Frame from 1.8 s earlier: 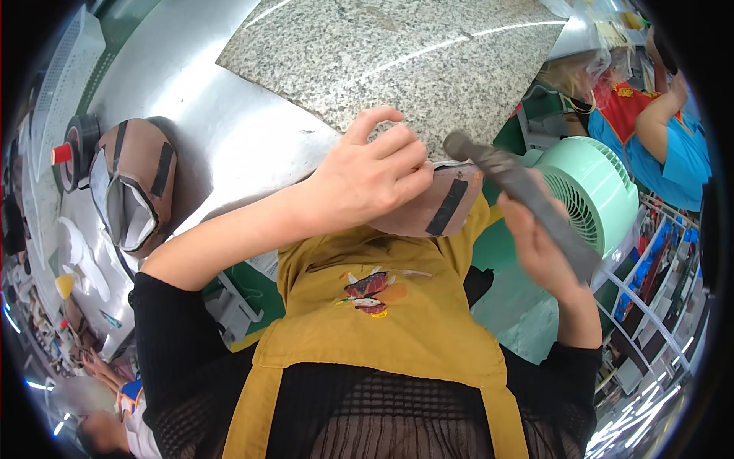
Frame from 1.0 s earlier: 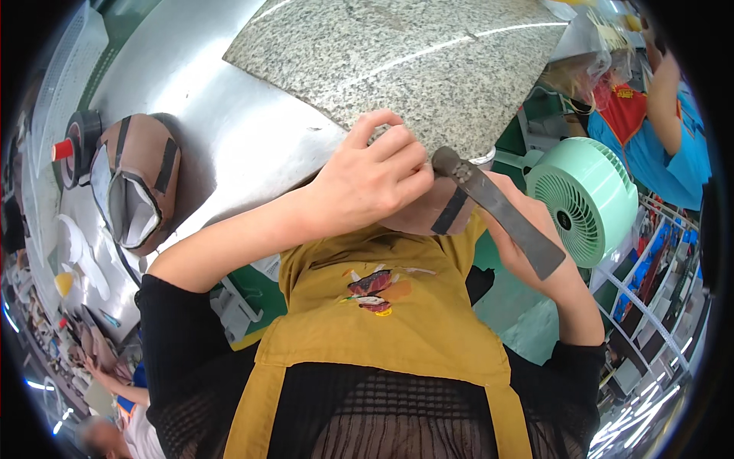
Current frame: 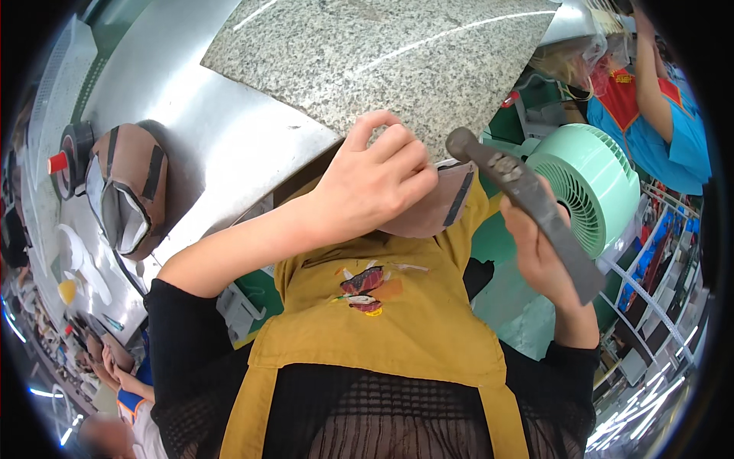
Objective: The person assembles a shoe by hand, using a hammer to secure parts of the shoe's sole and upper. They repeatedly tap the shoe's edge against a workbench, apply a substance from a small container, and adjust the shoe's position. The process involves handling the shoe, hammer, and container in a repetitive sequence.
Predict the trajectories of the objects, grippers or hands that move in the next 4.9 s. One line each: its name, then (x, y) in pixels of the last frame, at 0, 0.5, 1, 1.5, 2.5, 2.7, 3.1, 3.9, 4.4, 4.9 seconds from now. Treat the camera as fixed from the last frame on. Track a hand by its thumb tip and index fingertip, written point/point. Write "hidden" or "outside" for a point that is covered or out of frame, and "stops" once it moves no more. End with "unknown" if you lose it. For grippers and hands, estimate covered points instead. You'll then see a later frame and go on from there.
metal cobbler's hammer: (532, 200) (500, 204) (527, 208) (512, 206) (481, 211) (469, 219) (465, 219) (472, 210) (513, 182) hidden
brown shoe upper with black stripes: (427, 204) (420, 206) (426, 209) (427, 215) (423, 213) (420, 216) (416, 215) (426, 219) (430, 215) (432, 204)
left hand: (406, 180)/(425, 171) (398, 181)/(411, 170) (399, 187)/(417, 177) (424, 170)/(433, 166) (408, 186)/(418, 180) (404, 188)/(415, 179) (402, 184)/(410, 176) (408, 191)/(422, 181) (417, 187)/(421, 184) (412, 185)/(417, 179)
right hand: (501, 206)/(491, 176) (481, 222)/(474, 170) (483, 228)/(476, 183) (500, 208)/(493, 175) (475, 225)/(477, 182) (467, 222)/(467, 186) (468, 226)/(466, 189) (484, 224)/(473, 180) (498, 203)/(492, 179) unknown

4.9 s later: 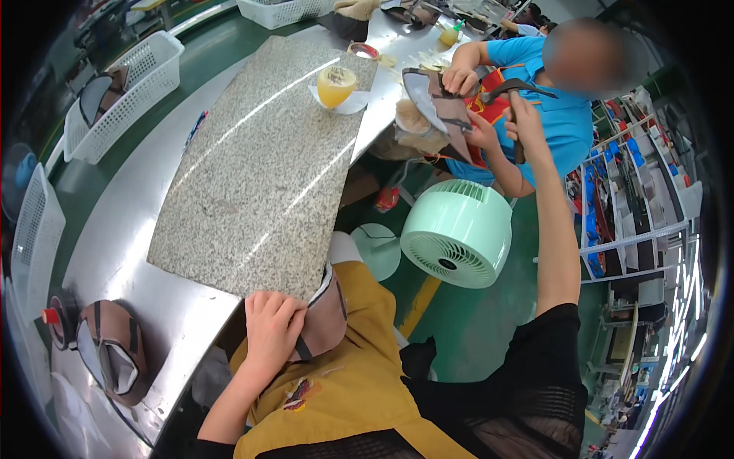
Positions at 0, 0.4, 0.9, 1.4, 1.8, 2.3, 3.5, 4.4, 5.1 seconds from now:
metal cobbler's hammer: (514, 88) (475, 82) (480, 83) (448, 170) (363, 272) (349, 297) (350, 296) (361, 302) (353, 308)
brown shoe upper with black stripes: (318, 319) (315, 319) (316, 317) (315, 319) (315, 324) (315, 327) (317, 327) (315, 332) (303, 334)
left hand: (299, 312)/(298, 307) (295, 313)/(295, 308) (296, 313)/(296, 308) (296, 312)/(296, 308) (297, 311)/(297, 307) (297, 313)/(298, 307) (300, 316)/(302, 307) (302, 317)/(304, 308) (285, 335)/(287, 323)
right hand: (509, 91)/(496, 96) (473, 84)/(463, 96) (478, 88)/(470, 98) (448, 185)/(439, 199) (357, 292)/(347, 273) (347, 306)/(333, 286) (353, 307)/(333, 284) (353, 320)/(327, 298) (344, 315)/(329, 300)

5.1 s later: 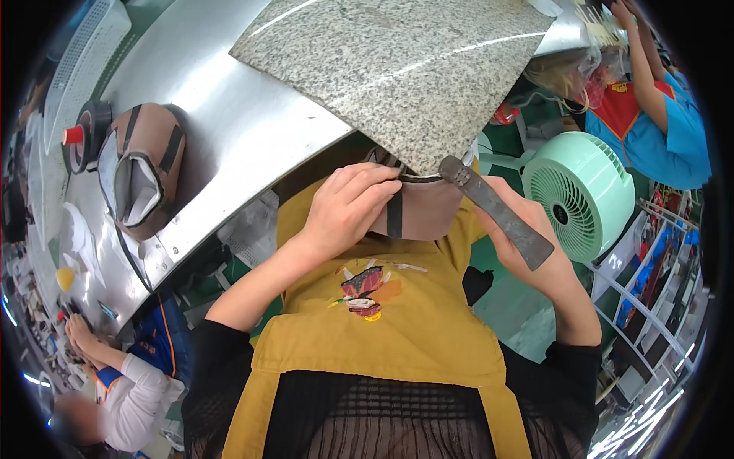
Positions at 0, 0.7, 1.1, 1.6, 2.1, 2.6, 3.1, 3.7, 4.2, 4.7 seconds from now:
metal cobbler's hammer: (495, 208) (499, 204) (497, 202) (472, 210) (473, 206) (519, 181) (516, 182) (531, 183) (516, 182) (528, 183)
brown shoe upper with black stripes: (408, 207) (411, 208) (400, 207) (391, 221) (393, 219) (390, 205) (393, 206) (386, 198) (383, 201) (384, 205)
left hand: (384, 197)/(398, 184) (404, 197)/(415, 180) (384, 216)/(387, 193) (400, 201)/(388, 198) (410, 188)/(403, 187) (415, 166)/(423, 160) (419, 169)/(423, 163) (415, 183)/(435, 172) (412, 176)/(431, 169) (403, 184)/(426, 168)
right hand: (480, 210)/(473, 182) (482, 205)/(473, 178) (482, 206)/(474, 180) (465, 224)/(466, 186) (473, 227)/(468, 179) (499, 191)/(494, 164) (496, 196)/(488, 163) (498, 198)/(493, 160) (495, 201)/(486, 162) (495, 196)/(484, 161)

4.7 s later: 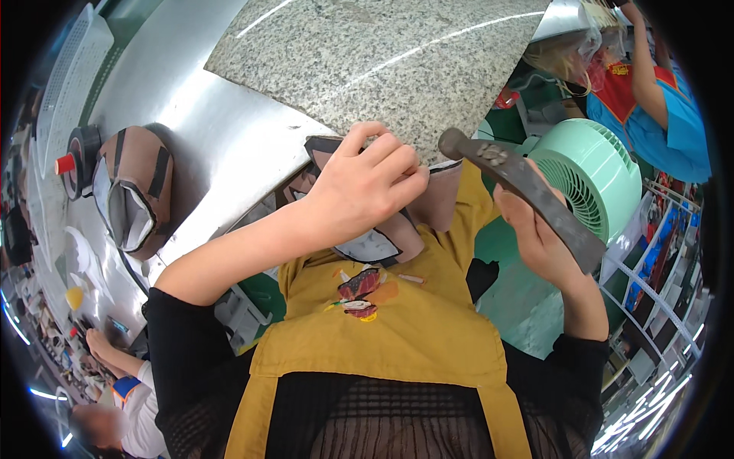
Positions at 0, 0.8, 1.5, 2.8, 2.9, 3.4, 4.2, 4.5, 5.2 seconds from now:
metal cobbler's hammer: (529, 187) (496, 202) (480, 213) (502, 177) (510, 171) (540, 160) (519, 175) (515, 176) (503, 190)
brown shoe upper with black stripes: (378, 213) (381, 213) (376, 216) (405, 230) (409, 227) (406, 212) stops
left hand: (397, 189)/(420, 172) (395, 181)/(406, 174) (389, 184)/(397, 172) (405, 199)/(416, 192) (403, 200)/(412, 193) (412, 160)/(409, 156) (412, 177)/(428, 162) (411, 184)/(428, 166) (406, 170)/(413, 165)
right hand: (493, 201)/(481, 165) (478, 206)/(465, 178) (464, 224)/(454, 183) (462, 200)/(464, 176) (467, 193)/(470, 172) (507, 173)/(503, 150) (495, 184)/(489, 160) (492, 187)/(484, 164) (481, 192)/(471, 164)

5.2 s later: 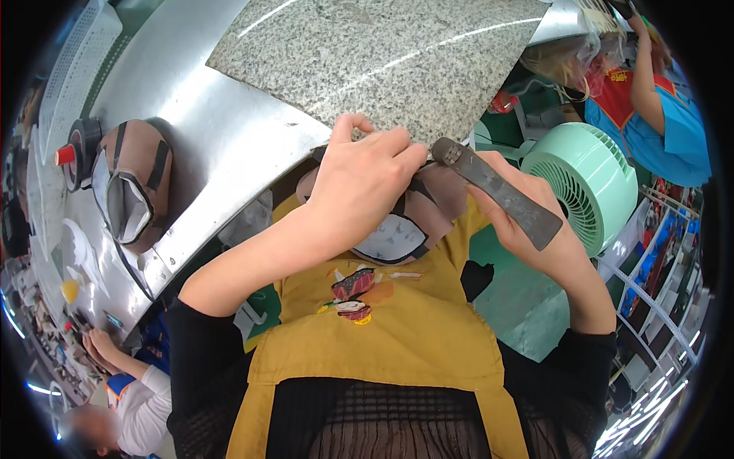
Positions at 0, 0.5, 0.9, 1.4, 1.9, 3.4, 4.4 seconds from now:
metal cobbler's hammer: (497, 188) (493, 192) (500, 183) (488, 197) (492, 179) (501, 189) (475, 155)
brown shoe upper with black stripes: (396, 209) (396, 210) (395, 208) (398, 208) (394, 206) (403, 204) (411, 200)
left hand: (401, 168)/(408, 163) (401, 180)/(414, 171) (401, 187)/(417, 172) (392, 189)/(411, 170) (396, 195)/(410, 175) (395, 190)/(399, 181) (387, 189)/(402, 177)
right hand: (475, 191)/(465, 162) (474, 194)/(464, 164) (479, 190)/(467, 161) (455, 211)/(459, 170) (467, 204)/(454, 168) (455, 218)/(442, 172) (455, 182)/(447, 160)

